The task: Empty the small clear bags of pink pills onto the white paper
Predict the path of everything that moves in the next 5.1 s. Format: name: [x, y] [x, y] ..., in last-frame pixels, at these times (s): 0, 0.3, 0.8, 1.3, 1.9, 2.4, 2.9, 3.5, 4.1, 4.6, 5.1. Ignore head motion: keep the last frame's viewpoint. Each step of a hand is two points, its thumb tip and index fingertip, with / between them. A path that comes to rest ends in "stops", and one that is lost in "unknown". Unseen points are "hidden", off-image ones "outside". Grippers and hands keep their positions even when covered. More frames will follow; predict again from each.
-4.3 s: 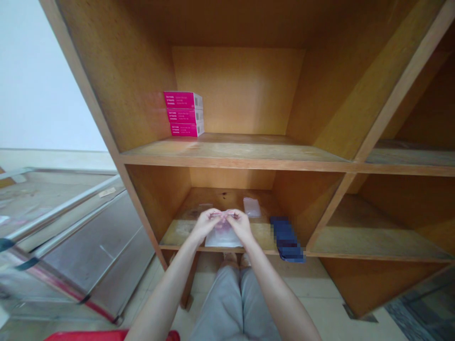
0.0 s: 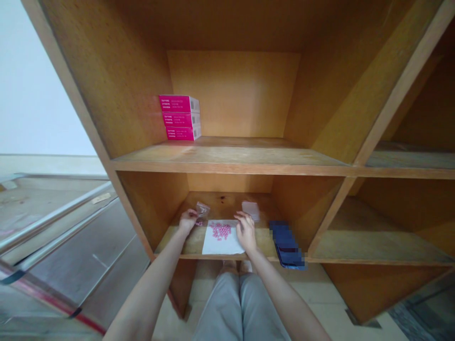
small clear zip bag: hidden [203, 215] [209, 223] [207, 224] [205, 227] [205, 227] [206, 225] [207, 227] [208, 218] stops
right hand: [241, 224]/[234, 218] [240, 223]/[233, 218] [218, 217]/[215, 216] [214, 221]/[212, 221] [208, 223]/[209, 229] [209, 222]/[207, 227] [213, 220]/[211, 221] [213, 220]/[209, 222] [213, 214]/[213, 215] [216, 220]/[214, 211] [212, 221]/[210, 221]

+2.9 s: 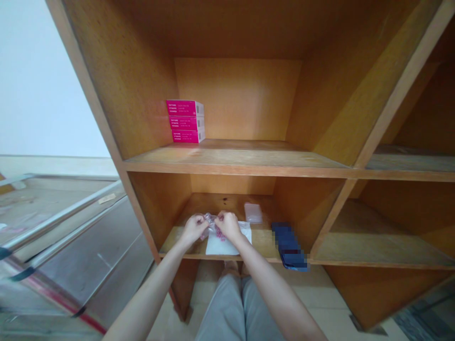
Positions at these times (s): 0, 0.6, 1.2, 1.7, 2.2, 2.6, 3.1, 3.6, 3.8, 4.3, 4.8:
left hand: [210, 223]/[206, 228] [212, 222]/[212, 226] [204, 221]/[204, 218] [206, 225]/[205, 219] [203, 225]/[203, 218] [213, 228]/[215, 213] [214, 223]/[215, 214] [213, 224]/[212, 215] [212, 224]/[211, 215] [214, 226]/[213, 217] [217, 227]/[215, 218]
right hand: [217, 220]/[215, 222] [217, 220]/[213, 222] [218, 214]/[217, 215] [220, 220]/[218, 212] [216, 221]/[214, 221] [214, 219]/[214, 226] [215, 221]/[215, 229] [219, 225]/[218, 228] [223, 221]/[221, 223] [240, 213]/[233, 212] [240, 214]/[231, 213]

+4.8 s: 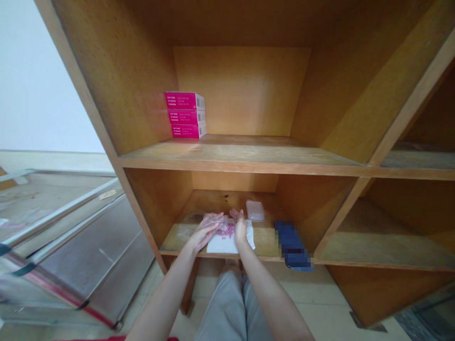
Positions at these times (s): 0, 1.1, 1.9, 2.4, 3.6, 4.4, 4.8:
small clear zip bag: [215, 223] [221, 224] [221, 221] [224, 222] stops
left hand: [218, 225]/[216, 216] [225, 228]/[223, 219] [226, 227]/[224, 215] [228, 228]/[226, 216] [233, 232]/[233, 217] stops

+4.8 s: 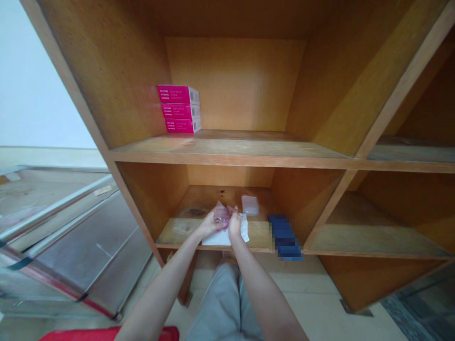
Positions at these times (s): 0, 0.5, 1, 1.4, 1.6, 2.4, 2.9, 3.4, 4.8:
small clear zip bag: [221, 214] [220, 214] [219, 215] [217, 216] [214, 215] [201, 211] [197, 212] [198, 213] [201, 212]
left hand: [227, 225]/[227, 211] [226, 225]/[226, 210] [224, 224]/[225, 210] [222, 225]/[221, 210] [219, 224]/[217, 209] [209, 217]/[206, 207] [205, 216]/[201, 209] [206, 216]/[203, 208] [209, 217]/[206, 209]
right hand: [236, 208]/[226, 207] [235, 208]/[225, 208] [235, 208]/[224, 209] [233, 208]/[224, 209] [236, 209]/[228, 207] [224, 188]/[224, 185] unknown

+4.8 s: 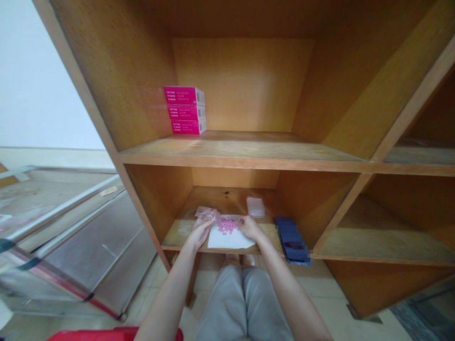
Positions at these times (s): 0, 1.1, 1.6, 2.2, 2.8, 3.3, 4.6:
small clear zip bag: [207, 214] [228, 217] [230, 217] [230, 222] [229, 222] [229, 222] [229, 227]
left hand: [215, 219]/[212, 211] [222, 222]/[215, 209] [221, 222]/[216, 211] [218, 215]/[219, 209] [226, 213]/[225, 213] [224, 213]/[224, 212] [229, 219]/[229, 219]
right hand: [239, 224]/[236, 226] [239, 218]/[238, 221] [246, 215]/[242, 218] [242, 216]/[239, 216] [238, 215]/[235, 221] [238, 215]/[235, 220] [231, 218]/[230, 218]

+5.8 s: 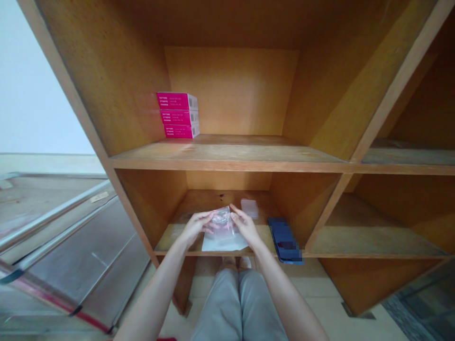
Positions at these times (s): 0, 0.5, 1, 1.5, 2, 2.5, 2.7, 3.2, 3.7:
small clear zip bag: [220, 220] [245, 203] [248, 206] stops
left hand: [214, 216]/[219, 213] [200, 215]/[200, 211] [198, 222]/[198, 217] [198, 222]/[199, 217] [198, 222]/[199, 218] [200, 222]/[200, 218] stops
right hand: [232, 216]/[227, 209] [245, 204]/[246, 196] [249, 205]/[250, 199] [253, 209]/[258, 201] [258, 216]/[266, 209] [254, 221]/[251, 217] [245, 227]/[241, 229] stops

